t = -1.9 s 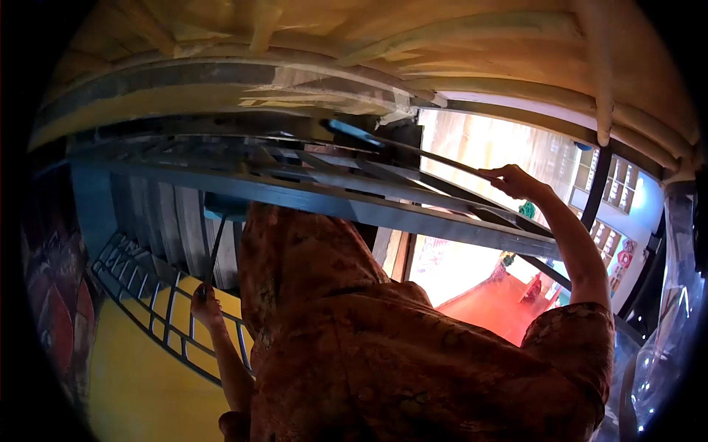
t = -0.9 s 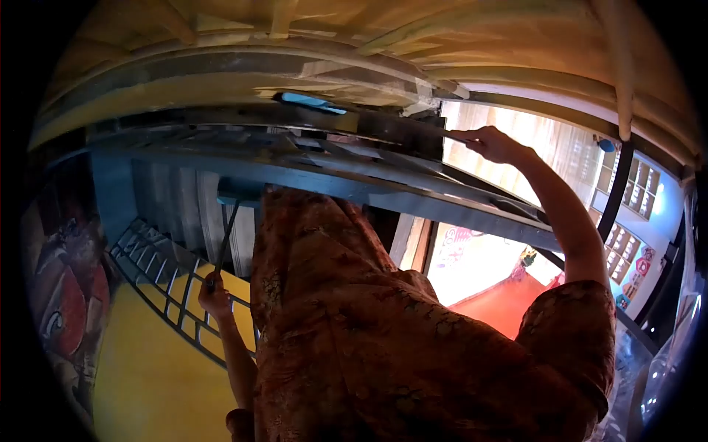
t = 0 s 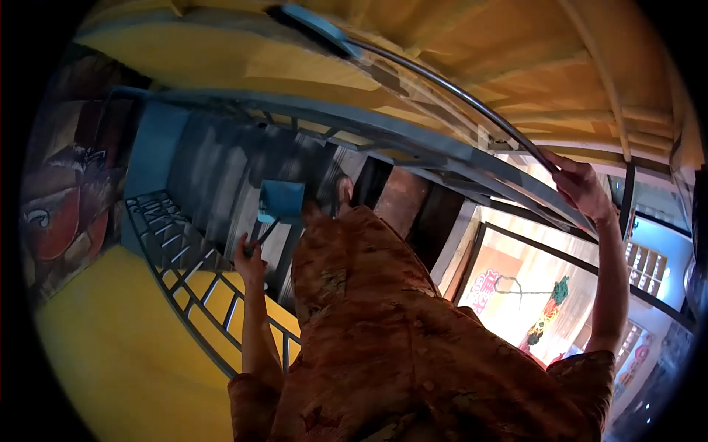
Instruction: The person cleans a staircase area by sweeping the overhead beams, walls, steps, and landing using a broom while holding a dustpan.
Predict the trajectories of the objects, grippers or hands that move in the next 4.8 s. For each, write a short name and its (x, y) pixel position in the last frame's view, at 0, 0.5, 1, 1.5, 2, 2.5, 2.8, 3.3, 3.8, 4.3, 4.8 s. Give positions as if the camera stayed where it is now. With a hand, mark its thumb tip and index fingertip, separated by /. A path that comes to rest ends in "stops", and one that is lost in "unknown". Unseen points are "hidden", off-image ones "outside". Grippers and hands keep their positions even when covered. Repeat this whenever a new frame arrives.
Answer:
blue broom with metal handle: (442, 84) (230, 235) (214, 273) (218, 273) (209, 292) (212, 277) (220, 296) (208, 271) (215, 278) (229, 254) (232, 249)
blue long-handled dustpan: (280, 203) (283, 217) (299, 190) (288, 191) (275, 213) (269, 199) (268, 194) (263, 202) (264, 203) (262, 181) (265, 195)
left hand: (257, 245)/(250, 236) (224, 243)/(243, 231) (217, 256)/(227, 253) (215, 258)/(221, 265) (202, 279)/(210, 278) (217, 273)/(220, 270) (213, 282)/(213, 277) (223, 268)/(222, 268) (222, 275)/(223, 273) (237, 248)/(239, 245) (237, 254)/(241, 246)
right hand: (556, 178)/(543, 156) (334, 258)/(312, 237) (354, 227)/(349, 215) (422, 211)/(425, 203) (429, 199)/(435, 188) (426, 188)/(430, 176) unknown

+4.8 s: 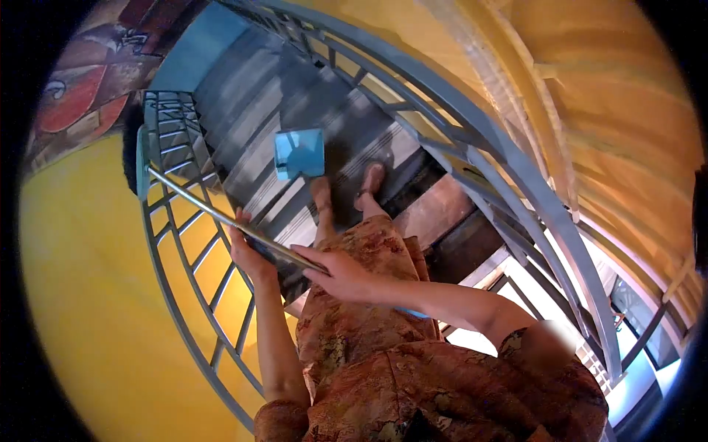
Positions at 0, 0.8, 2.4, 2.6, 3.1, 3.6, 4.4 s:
blue broom with metal handle: (227, 220) (347, 207) (330, 148) (293, 168) (385, 265) (573, 254) (514, 95)
blue long-handled dustpan: (299, 156) (214, 208) (246, 178) (245, 190) (219, 223) (194, 222) (215, 241)
left hand: (232, 224)/(241, 211) (186, 303)/(188, 301) (200, 296)/(208, 296) (207, 291)/(213, 289) (201, 270)/(207, 277) (192, 274)/(196, 277) (203, 271)/(208, 276)
right hand: (308, 271)/(297, 243) (387, 264)/(385, 249) (376, 200)/(374, 182) (372, 244)/(365, 218) (443, 405)/(458, 369) (591, 309)/(587, 317) (455, 155)/(431, 170)

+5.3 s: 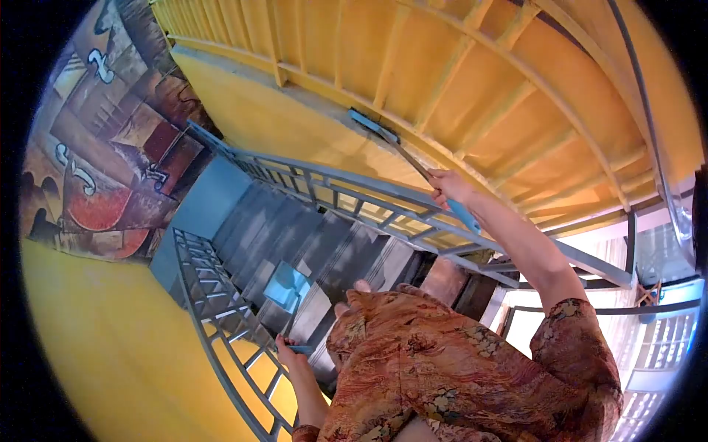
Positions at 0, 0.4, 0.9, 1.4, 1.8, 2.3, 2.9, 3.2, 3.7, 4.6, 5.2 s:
blue broom with metal handle: (412, 160) (378, 148) (356, 129) (354, 143) (302, 123) (300, 121) (294, 99) (274, 96) (276, 95) (245, 84) (224, 72)
blue long-handled dustpan: (288, 287) (294, 308) (293, 307) (280, 291) (261, 268) (248, 267) (267, 266) (265, 247) (251, 250) (219, 240) (219, 217)
left hand: (277, 334)/(282, 339) (271, 346)/(276, 348) (271, 355)/(277, 360) (262, 334)/(266, 338) (249, 305)/(252, 310) (247, 308)/(252, 311) (252, 300)/(256, 303) (253, 298)/(257, 300) (250, 297)/(252, 297) (233, 284)/(233, 282) (223, 246)/(223, 245)
right hand: (425, 181)/(420, 183) (400, 175)/(395, 163) (378, 156)/(372, 150) (376, 170)/(373, 159) (320, 139)/(318, 130) (330, 142)/(328, 133) (325, 121)/(320, 113) (290, 109)/(288, 105) (292, 99)/(291, 94) (264, 86)/(263, 82) (241, 71)/(239, 69)

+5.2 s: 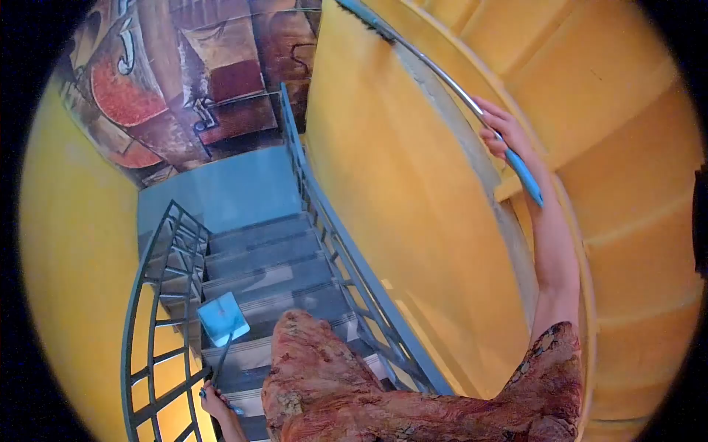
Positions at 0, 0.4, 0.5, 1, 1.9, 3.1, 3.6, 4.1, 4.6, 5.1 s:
blue broom with metal handle: (442, 76) (502, 131) (491, 121) (426, 57) (424, 108) (424, 74) (370, 34) (373, 29) (358, 21) (334, 8)
blue long-handled dustpan: (223, 320) (230, 301) (230, 299) (217, 313) (208, 306) (236, 230) (234, 260) (216, 273) (223, 233) (224, 271)
left hand: (209, 387)/(210, 382) (208, 360)/(210, 358) (210, 361)/(211, 358) (206, 371)/(208, 368) (197, 344)/(199, 345) (208, 274)/(211, 274) (215, 294)/(217, 298) (202, 292)/(207, 297) (205, 286)/(207, 287) (207, 303)/(206, 306)
right hand: (487, 119)/(475, 106) (559, 222)/(550, 199) (546, 201)/(539, 180) (481, 124)/(474, 109) (499, 186)/(495, 170) (477, 135)/(474, 125) (401, 56)/(399, 51) (410, 61)/(409, 55) (377, 36)/(376, 34) (350, 34)/(351, 27)

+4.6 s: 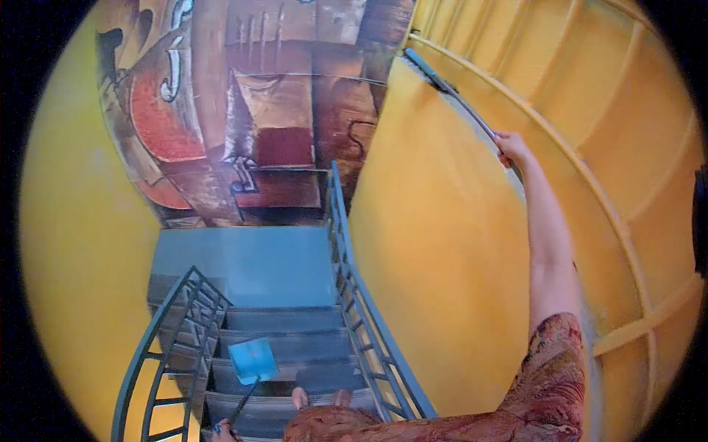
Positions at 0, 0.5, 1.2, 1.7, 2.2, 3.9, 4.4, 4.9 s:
blue broom with metal handle: (469, 110) (448, 86) (449, 155) (469, 127) (492, 135) hidden hidden (407, 92)
blue long-handled dustpan: (252, 361) (248, 398) (235, 366) (238, 343) (256, 336) hidden hidden (267, 329)
left hand: (224, 421)/(226, 420) (224, 431)/(221, 430) (217, 406)/(218, 403) (219, 385)/(221, 386) (230, 352)/(234, 357) unknown
right hand: (493, 138)/(488, 134) (467, 131)/(466, 119) (481, 219)/(486, 203) (506, 202)/(510, 187) (535, 206)/(535, 190) unknown

